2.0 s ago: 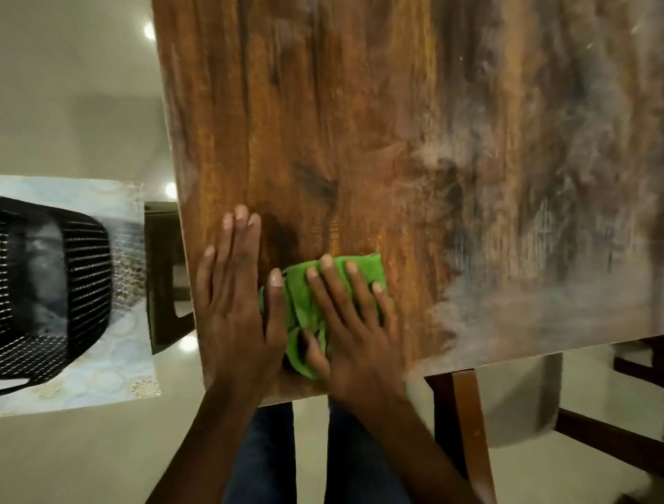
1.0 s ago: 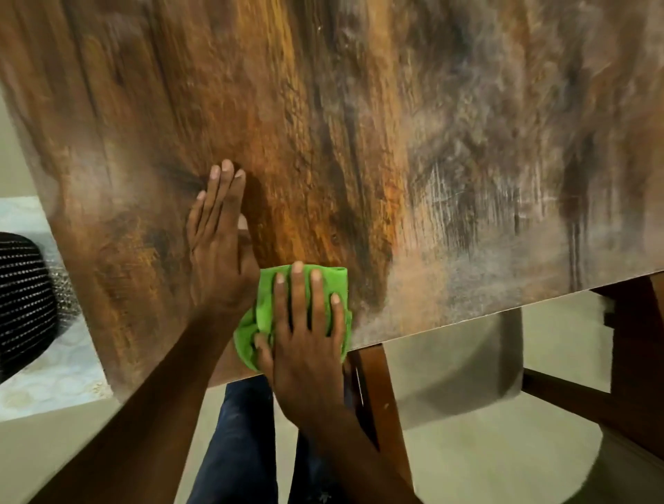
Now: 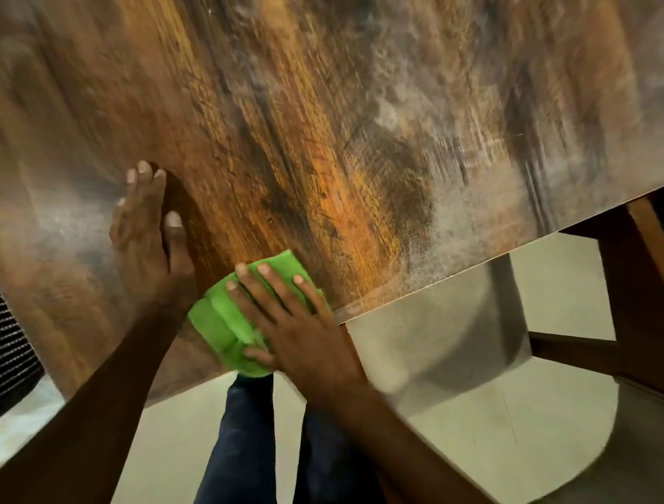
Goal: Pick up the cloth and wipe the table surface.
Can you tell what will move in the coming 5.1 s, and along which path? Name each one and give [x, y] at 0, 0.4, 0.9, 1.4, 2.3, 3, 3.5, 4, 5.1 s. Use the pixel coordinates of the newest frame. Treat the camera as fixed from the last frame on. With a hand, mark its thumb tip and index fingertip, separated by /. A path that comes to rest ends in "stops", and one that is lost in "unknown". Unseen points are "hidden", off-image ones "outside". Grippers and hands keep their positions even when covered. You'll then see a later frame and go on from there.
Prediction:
green cloth: [257, 312] [376, 231] [347, 281] [381, 95] outside [410, 66] [460, 132] [474, 103] [518, 129]
left hand: [167, 215]/[152, 173] [177, 212]/[150, 168] [266, 156]/[246, 106] [329, 162]/[295, 109] [283, 165]/[244, 126] [334, 175]/[317, 122] stops
right hand: [248, 344]/[243, 278] [361, 249]/[379, 192] [333, 307]/[337, 250] [358, 118]/[376, 60] outside [386, 102]/[395, 45] [427, 171]/[434, 116] [444, 138]/[452, 83] [482, 168]/[490, 115]

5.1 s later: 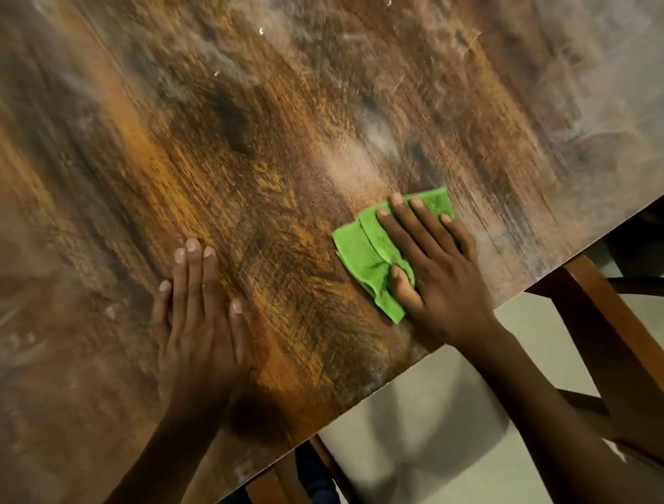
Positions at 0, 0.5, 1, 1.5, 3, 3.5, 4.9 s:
green cloth: [394, 248] [364, 192] [385, 165] [437, 248] [429, 216] [448, 226] [448, 226]
left hand: [228, 303]/[201, 254] [230, 304]/[201, 254] [230, 304]/[202, 253] [231, 305]/[202, 254] [232, 304]/[205, 254] outside/[586, 488] outside
right hand: [392, 264]/[386, 210] [370, 210]/[361, 157] [385, 178]/[377, 126] [440, 263]/[436, 210] [438, 241]/[430, 184] outside outside

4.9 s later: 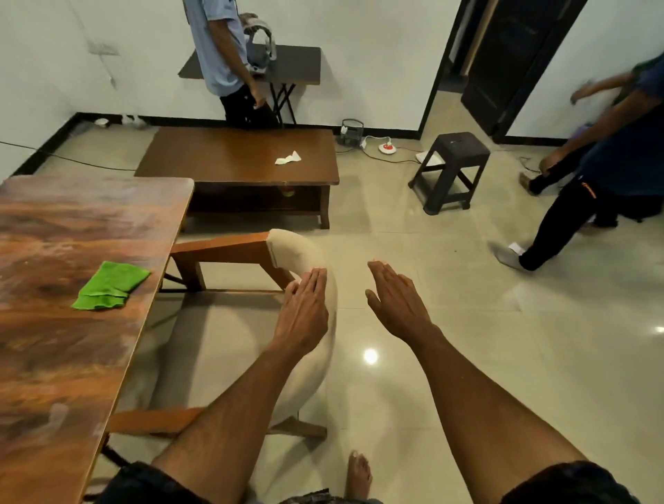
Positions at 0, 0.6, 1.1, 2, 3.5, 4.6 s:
left hand: [326, 300]/[320, 265] [364, 253]/[347, 231] [346, 219]/[327, 203] [304, 182]/[282, 177] [145, 189]/[115, 198] [118, 289]/[105, 313]
right hand: [371, 288]/[375, 260] [385, 251]/[387, 230] [363, 207]/[360, 191] [320, 169]/[310, 158] [153, 173]/[130, 175] [108, 294]/[85, 300]

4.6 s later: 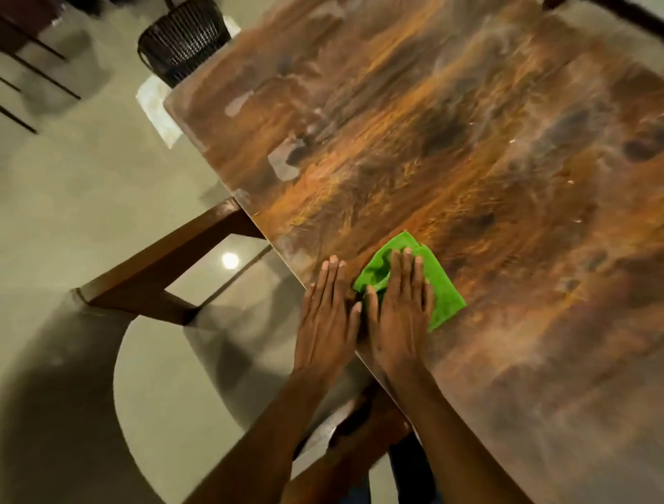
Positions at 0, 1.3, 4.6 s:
green cloth: [409, 283] [239, 113] [556, 461]
left hand: [356, 301]/[338, 264] [304, 281]/[283, 247] [470, 344]/[481, 309]
right hand: [373, 285]/[400, 256] [212, 124]/[216, 98] [534, 448]/[581, 419]

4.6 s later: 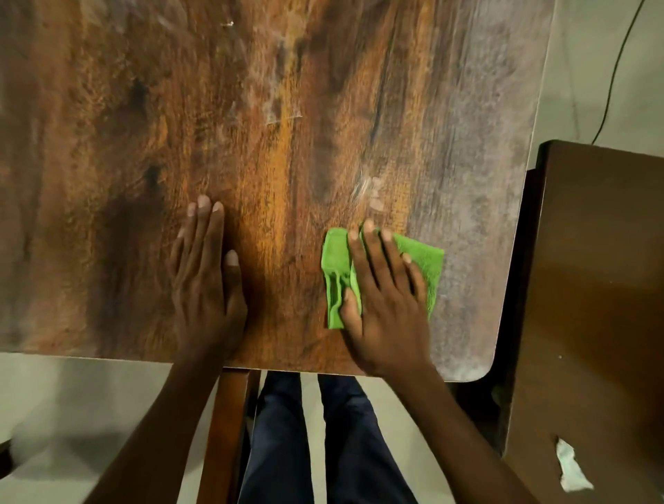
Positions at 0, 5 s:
green cloth: [379, 281] [460, 239]
left hand: [225, 254]/[206, 209] [352, 229]/[308, 206]
right hand: [350, 291]/[362, 236] [445, 272]/[416, 230]

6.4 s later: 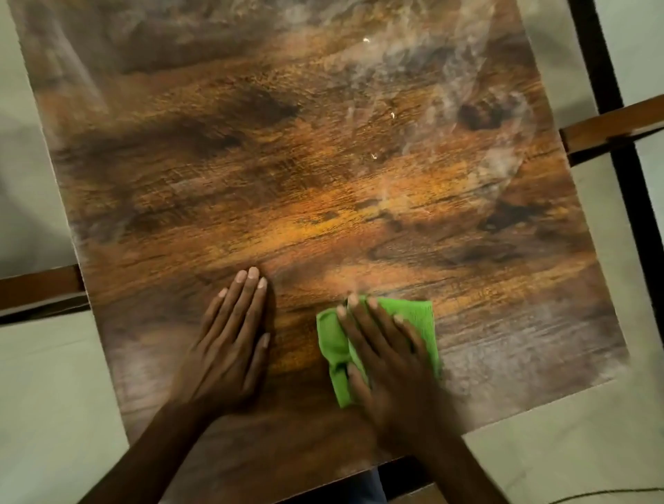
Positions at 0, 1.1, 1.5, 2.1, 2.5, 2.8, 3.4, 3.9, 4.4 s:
green cloth: [377, 346] [491, 329] [464, 357] [422, 400] [584, 337] [582, 334] [495, 139] [566, 305] [498, 102]
right hand: [348, 364]/[343, 309] [470, 335]/[496, 290] unknown

